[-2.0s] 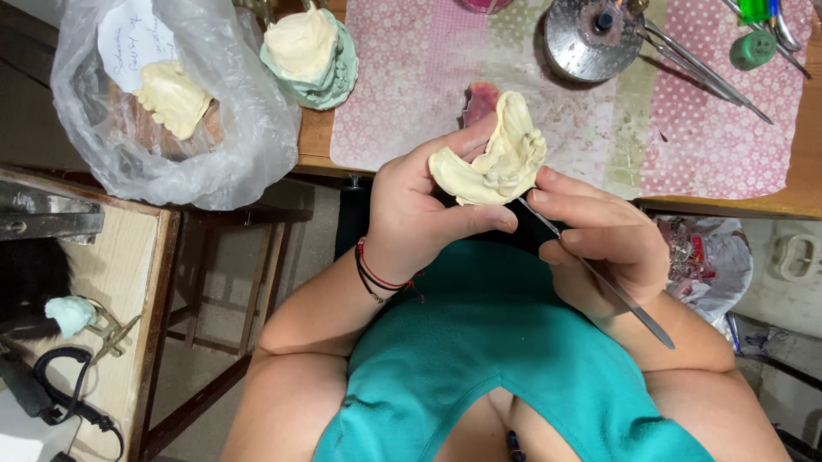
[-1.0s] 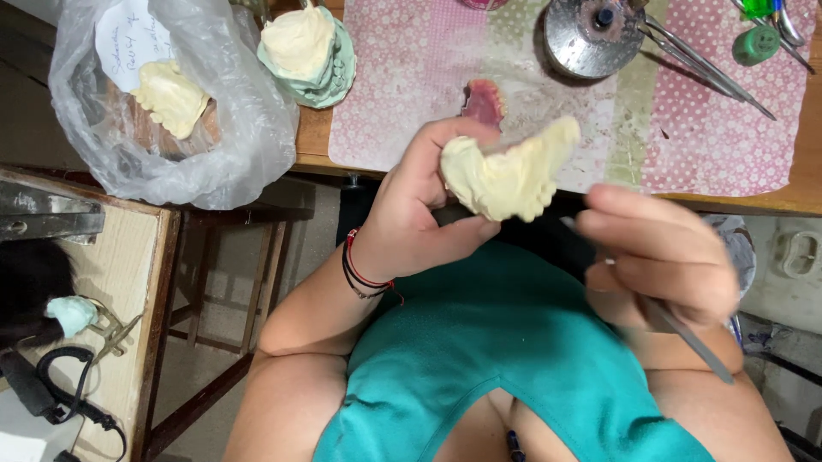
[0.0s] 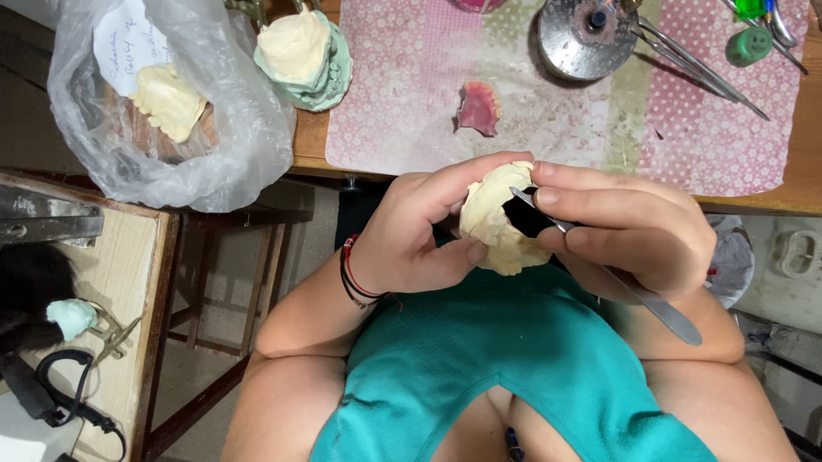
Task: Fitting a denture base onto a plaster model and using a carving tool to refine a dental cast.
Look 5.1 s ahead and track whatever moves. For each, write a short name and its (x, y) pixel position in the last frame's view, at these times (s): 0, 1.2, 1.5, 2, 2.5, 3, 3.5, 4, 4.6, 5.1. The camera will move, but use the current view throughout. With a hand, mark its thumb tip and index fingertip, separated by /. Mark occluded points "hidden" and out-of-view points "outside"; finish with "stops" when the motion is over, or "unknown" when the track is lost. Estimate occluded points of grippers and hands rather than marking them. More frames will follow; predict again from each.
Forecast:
cream plaster lower dental cast: (493, 218) (511, 174) (511, 181) (509, 184) (499, 184) (483, 214) stops
metal carving tool: (606, 266) (648, 245) (655, 267) (653, 276) (681, 295) (623, 239) (599, 256) (585, 267) (575, 267) (568, 261)
left hand: (491, 240)/(519, 161) (483, 206)/(474, 150) (478, 208)/(476, 153) (476, 217)/(468, 129) (476, 226)/(471, 85) (445, 236)/(512, 137) (448, 238)/(522, 151) (447, 224)/(532, 158) (449, 221)/(534, 162) (454, 214)/(528, 163)
right hand: (542, 239)/(567, 240) (634, 244)/(620, 209) (636, 272)/(622, 236) (635, 280)/(622, 255) (694, 303)/(705, 211) (560, 234)/(577, 218) (543, 241)/(570, 244) (541, 253)/(559, 251) (534, 240)/(545, 241) (526, 235)/(537, 238)

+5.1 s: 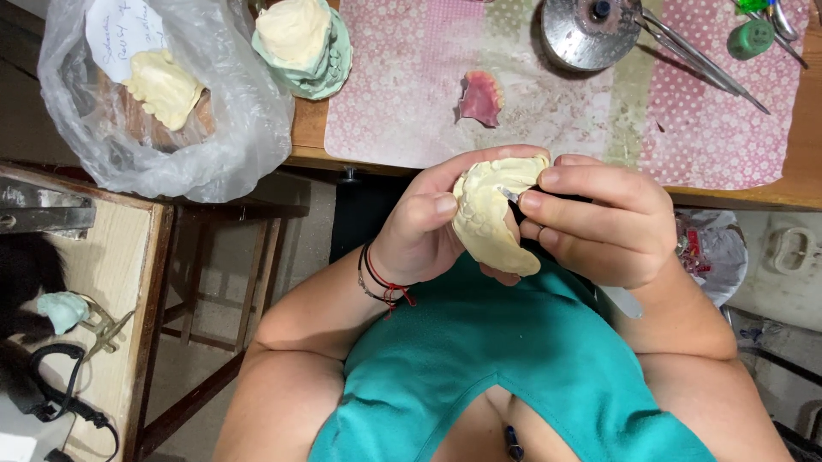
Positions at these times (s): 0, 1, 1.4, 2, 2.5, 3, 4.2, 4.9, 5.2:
cream plaster lower dental cast: (488, 212) (490, 207) (493, 201) (496, 212) (501, 207) (501, 200) (495, 201) (515, 190) (512, 182)
metal carving tool: (572, 254) (605, 258) (629, 247) (634, 273) (623, 259) (618, 265) (665, 248) (645, 263) (638, 262)
left hand: (460, 204)/(533, 155) (465, 219)/(530, 141) (490, 223)/(524, 137) (475, 230)/(531, 146) (478, 224)/(539, 142) (479, 222)/(528, 135) (458, 226)/(496, 141) (502, 235)/(488, 141) (503, 214)/(486, 152)
right hand: (529, 227)/(540, 231) (549, 245)/(571, 238) (552, 222)/(595, 228) (559, 241)/(594, 244) (554, 219)/(587, 230) (546, 227)/(581, 238) (667, 242)/(642, 171) (621, 253)/(640, 239) (607, 253)/(622, 235)

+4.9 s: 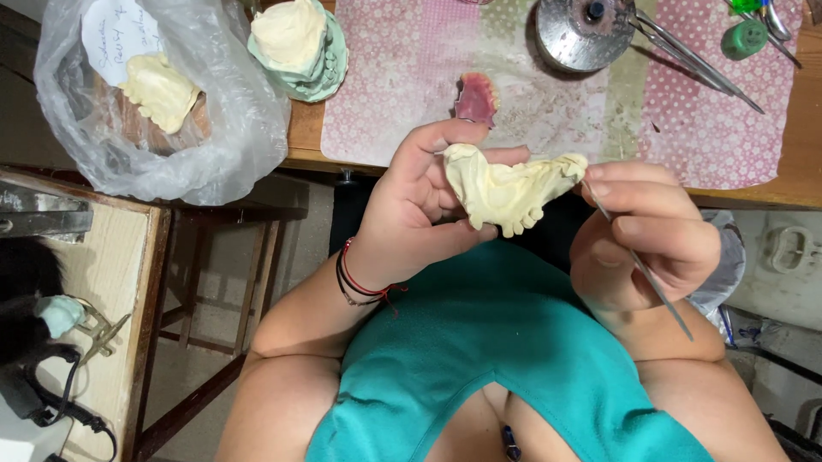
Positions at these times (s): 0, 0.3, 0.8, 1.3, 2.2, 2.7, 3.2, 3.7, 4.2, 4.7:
cream plaster lower dental cast: (506, 189) (503, 181) (499, 179) (491, 174) (490, 176) (477, 159) (477, 161) (488, 170) stops
metal carving tool: (636, 259) (629, 259) (625, 258) (613, 256) (651, 254) (605, 169) (601, 149) (554, 174) (550, 140) (532, 171)
left hand: (494, 233)/(479, 140) (494, 212)/(477, 150) (490, 211)/(469, 154) (495, 234)/(455, 141) (467, 201)/(468, 113) (450, 183)/(446, 98) (473, 210)/(448, 100) (511, 225)/(437, 156) (491, 189)/(490, 155) (491, 186)/(493, 120)
right hand: (611, 250)/(631, 236) (598, 250)/(613, 233) (604, 252)/(611, 230) (589, 254)/(601, 228) (626, 233)/(615, 203) (604, 210)/(619, 125) (605, 160)/(584, 163) (524, 188)/(502, 171) (537, 159)/(535, 143) (514, 189)/(574, 198)

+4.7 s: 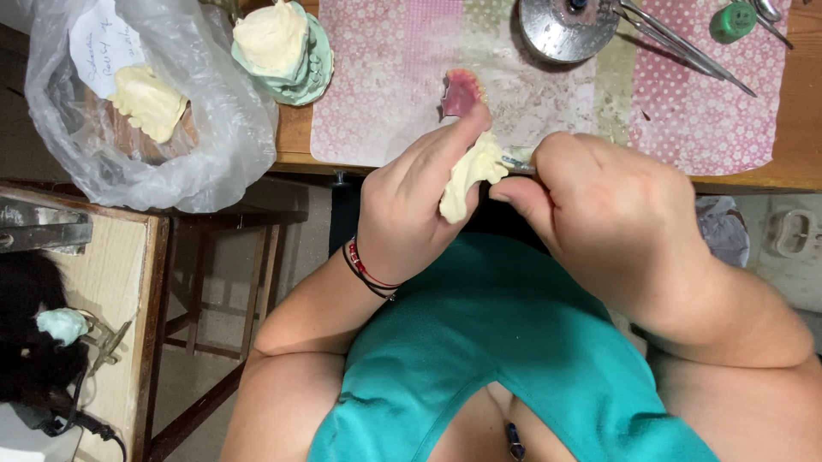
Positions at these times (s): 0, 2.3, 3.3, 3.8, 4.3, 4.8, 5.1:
cream plaster lower dental cast: (473, 173) (538, 131) (542, 139) (534, 132) (454, 180) (460, 150) (475, 153)
metal carving tool: (520, 166) hidden hidden hidden (514, 177) (518, 143) (513, 139)
left hand: (478, 182)/(477, 116) (226, 327)/(238, 305) unknown
right hand: (502, 185)/(563, 191) (545, 119)/(542, 97) (552, 124)/(551, 100) (550, 120)/(549, 104) (483, 174)/(479, 135) (499, 170)/(556, 155) (491, 173)/(582, 146)

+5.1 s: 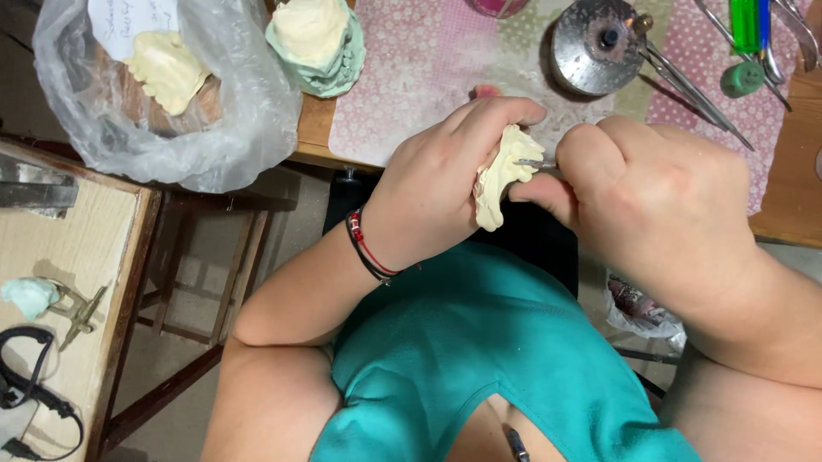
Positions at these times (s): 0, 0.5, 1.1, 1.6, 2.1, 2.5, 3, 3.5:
metal carving tool: (539, 164) (549, 164) (543, 158) (548, 157) (554, 159) (557, 163) (552, 175) (549, 172)
left hand: (521, 172)/(533, 119) (532, 183)/(531, 147) (538, 177)/(528, 146) (544, 176)/(529, 148) (540, 174)/(530, 139) (536, 175)/(529, 146) (523, 190)/(523, 169) (535, 184)/(518, 162)
right hand: (516, 195)/(604, 180) (525, 187)/(617, 180) (525, 178)/(609, 174) (532, 178)/(610, 173) (534, 174)/(617, 176) (536, 179)/(620, 189) (530, 194)/(616, 192) (531, 185)/(612, 195)

